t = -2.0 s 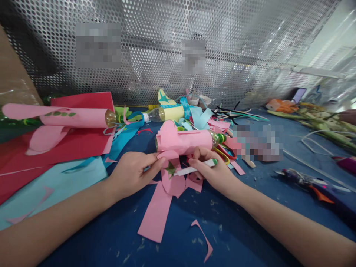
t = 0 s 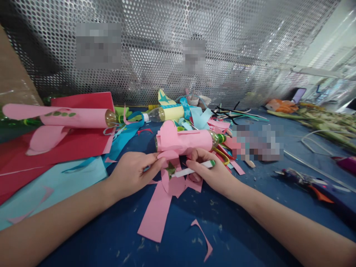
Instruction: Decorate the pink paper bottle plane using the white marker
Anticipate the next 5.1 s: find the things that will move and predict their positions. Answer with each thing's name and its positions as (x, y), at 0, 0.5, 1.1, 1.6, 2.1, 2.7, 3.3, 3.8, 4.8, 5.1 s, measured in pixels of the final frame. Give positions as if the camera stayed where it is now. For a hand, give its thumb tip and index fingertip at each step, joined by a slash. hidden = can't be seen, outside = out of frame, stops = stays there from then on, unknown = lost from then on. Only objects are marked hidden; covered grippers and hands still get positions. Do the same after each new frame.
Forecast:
right hand: (183, 162)/(195, 166) (184, 162)/(195, 165) (185, 161)/(195, 165) (185, 161)/(195, 165) (186, 161)/(197, 165) (191, 159)/(202, 164) (191, 159)/(201, 164) (190, 159)/(201, 164) (193, 158)/(202, 163) (193, 157)/(202, 162)

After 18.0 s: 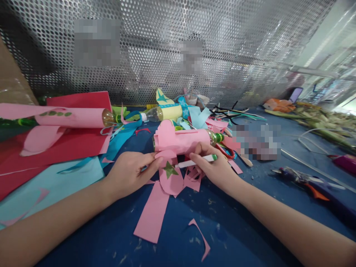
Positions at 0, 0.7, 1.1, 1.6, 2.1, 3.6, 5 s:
pink paper bottle plane: (182, 143) (182, 143) (182, 143) (181, 143) (182, 143) (181, 144) (173, 117)
white marker with green end: (196, 162) (195, 162) (195, 162) (196, 161) (196, 161) (241, 125) (283, 111)
left hand: (162, 159)/(158, 168) (162, 160)/(157, 169) (162, 159)/(158, 169) (162, 159)/(158, 168) (162, 159)/(158, 168) (127, 135)/(147, 144) (165, 96)/(157, 106)
right hand: (189, 156)/(200, 161) (187, 155)/(198, 161) (187, 155)/(199, 161) (188, 155)/(199, 160) (188, 156)/(199, 161) (244, 113)/(238, 122) (290, 96)/(277, 103)

